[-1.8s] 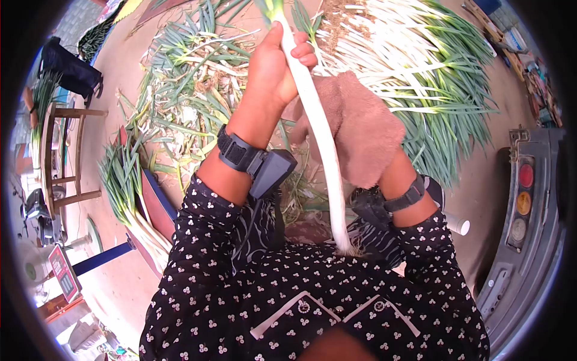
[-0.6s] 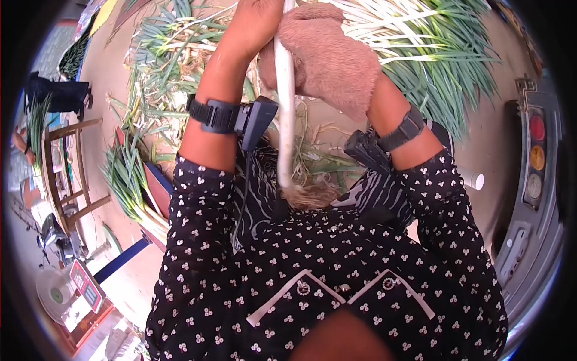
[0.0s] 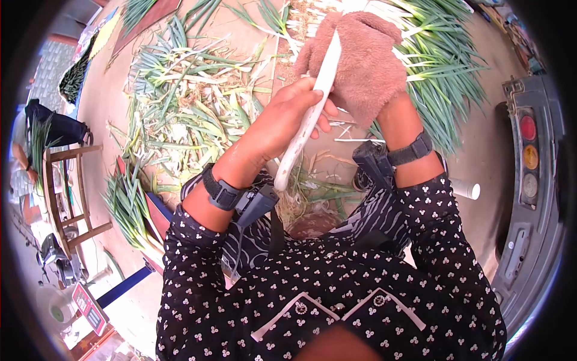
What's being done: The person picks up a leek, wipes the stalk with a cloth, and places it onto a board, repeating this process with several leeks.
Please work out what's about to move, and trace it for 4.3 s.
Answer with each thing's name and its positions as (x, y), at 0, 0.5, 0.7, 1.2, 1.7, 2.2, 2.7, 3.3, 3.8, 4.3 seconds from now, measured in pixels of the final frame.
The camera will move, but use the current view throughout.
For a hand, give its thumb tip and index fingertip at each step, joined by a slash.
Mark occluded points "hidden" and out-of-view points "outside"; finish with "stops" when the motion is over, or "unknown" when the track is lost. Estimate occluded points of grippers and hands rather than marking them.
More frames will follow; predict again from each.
pinkish-brown cloth: (361, 65) (373, 58) (386, 52) (456, 59) (320, 88) (325, 82) (310, 87) (318, 90) (317, 103) (302, 93)
thick leek: (330, 61) (345, 59) (357, 56) (417, 61) (293, 67) (244, 83) (281, 79) (281, 89) (283, 92) (265, 101)
white strip of leek skin: hidden hidden (297, 58) (226, 77) (239, 110) (239, 110) hidden hidden hidden hidden
left hand: (318, 93)/(333, 92) (326, 90)/(336, 85) (298, 72)/(311, 78) (215, 100)/(212, 99) (237, 35)/(261, 34) (219, 37)/(231, 40) (262, 43)/(285, 39) (244, 42)/(271, 33) (247, 41)/(270, 34) (236, 27)/(245, 23)
right hand: (325, 72)/(322, 62) (335, 66)/(340, 59) (349, 62)/(355, 58) (409, 59)/(413, 51) (287, 88)/(288, 74) (285, 84)/(286, 75) (279, 82)/(284, 67) (277, 85)/(291, 65) (275, 114)/(283, 79) (285, 87)/(284, 81)

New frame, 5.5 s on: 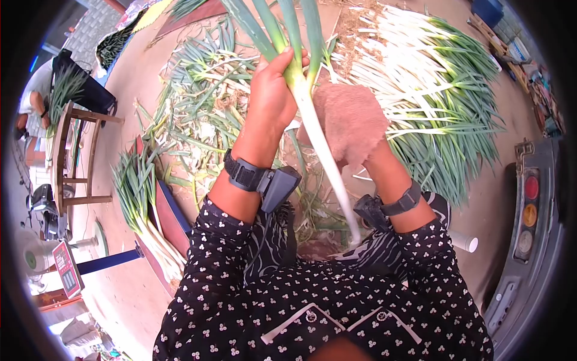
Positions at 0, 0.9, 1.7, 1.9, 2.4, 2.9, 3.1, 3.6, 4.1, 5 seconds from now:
pinkish-brown cloth: (349, 122) (345, 124) (338, 126) (343, 127) (362, 132) (358, 133) (366, 128) (356, 138) stops
thick leek: (311, 119) (315, 93) (320, 96) (323, 114) (324, 122) (334, 123) (335, 125) (329, 123) (335, 110) (330, 117)
left hand: (285, 49)/(297, 48) (316, 61)/(306, 55) (319, 63)/(307, 55) (317, 63)/(309, 56) (303, 58)/(298, 52) (330, 74)/(321, 66) (314, 66)/(313, 64) (316, 67)/(315, 63) (333, 74)/(330, 67) (324, 70)/(329, 68)
right hand: (327, 117)/(332, 113) (325, 114)/(328, 104) (326, 118)/(327, 113) (327, 113)/(327, 106) (340, 137)/(339, 115) (341, 127)/(351, 114) (347, 137)/(350, 121) (337, 116)/(348, 106) (344, 111)/(359, 102) (338, 119)/(348, 100)

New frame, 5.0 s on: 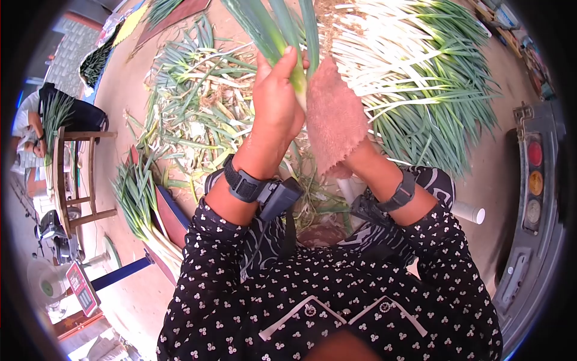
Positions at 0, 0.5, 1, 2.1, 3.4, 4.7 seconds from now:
pinkish-brown cloth: (335, 116) (327, 157) (334, 128) (356, 102) (354, 107) (351, 73)
thick leek: (301, 97) (284, 101) (293, 72) (312, 78) (307, 93) (342, 139)
left hand: (285, 49)/(292, 46) (214, 29)/(239, 18) (255, 41)/(263, 34) (295, 58)/(290, 32) (298, 42)/(299, 26) (337, 160)/(371, 133)
right hand: (309, 98)/(318, 77) (315, 159)/(311, 124) (313, 118)/(321, 100) (329, 92)/(329, 66) (332, 108)/(333, 89) (324, 75)/(332, 69)

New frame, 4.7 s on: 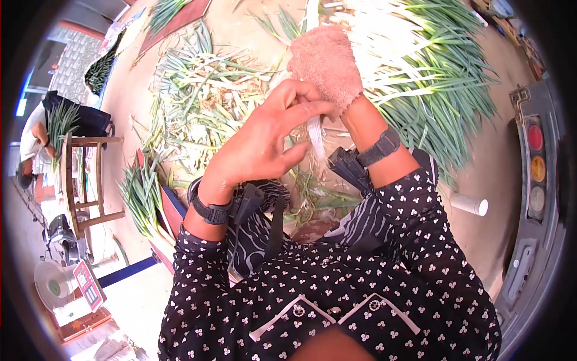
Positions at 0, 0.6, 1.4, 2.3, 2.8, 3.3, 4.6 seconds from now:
pinkish-brown cloth: (325, 65) (291, 80) (181, 242) (184, 228) (181, 233) (168, 229) (471, 94)
thick leek: (315, 126) (248, 16) (105, 241) (140, 247) (153, 249) (147, 253) hidden
left hand: (305, 144)/(334, 115) (225, 131)/(247, 136) (118, 245)/(110, 243) (151, 255)/(144, 253) (167, 257)/(158, 250) (159, 250)/(153, 247) (372, 72)/(372, 61)
right hand: (299, 70)/(307, 63) (263, 82)/(266, 77) (179, 252)/(175, 246) (184, 233)/(177, 229) (180, 235)/(173, 231) (177, 233)/(169, 229) (457, 84)/(461, 82)

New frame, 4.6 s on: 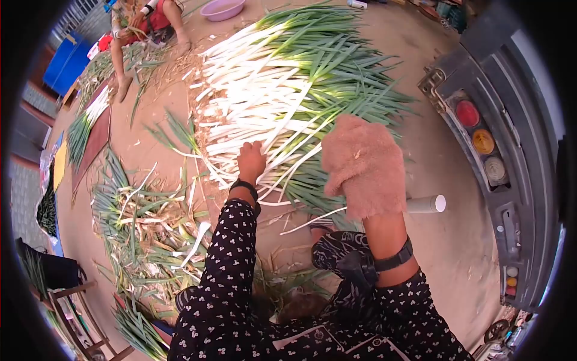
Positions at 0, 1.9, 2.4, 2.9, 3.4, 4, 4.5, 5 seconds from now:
pinkish-brown cloth: (364, 167) hidden outside outside outside outside outside (172, 325)
long slender leek: (275, 135) hidden (145, 343) outside outside (167, 345) outside outside

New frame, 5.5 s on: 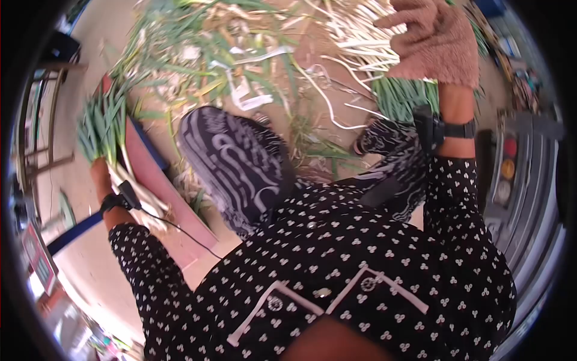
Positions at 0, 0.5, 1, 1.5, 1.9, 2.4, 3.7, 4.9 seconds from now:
pinkish-brown cloth: (435, 43) (489, 75) (489, 86) (484, 75) (466, 75) (463, 51) (427, 32) (407, 59)
pair of leeks: hidden hidden hidden (421, 25) (432, 36) (447, 41) (404, 29) outside
left hand: (103, 152)/(102, 155) (355, 23)/(353, 21) (381, 45)/(377, 34) (404, 15)/(402, 3) (427, 36)/(422, 29) (429, 71)/(420, 67) outside outside
right hand: (418, 32)/(403, 12) (480, 57)/(479, 54) (486, 72)/(485, 70) (478, 62)/(477, 57) (463, 58)/(460, 56) (460, 28)/(460, 43) (411, 14)/(417, 6) (398, 74)/(382, 48)

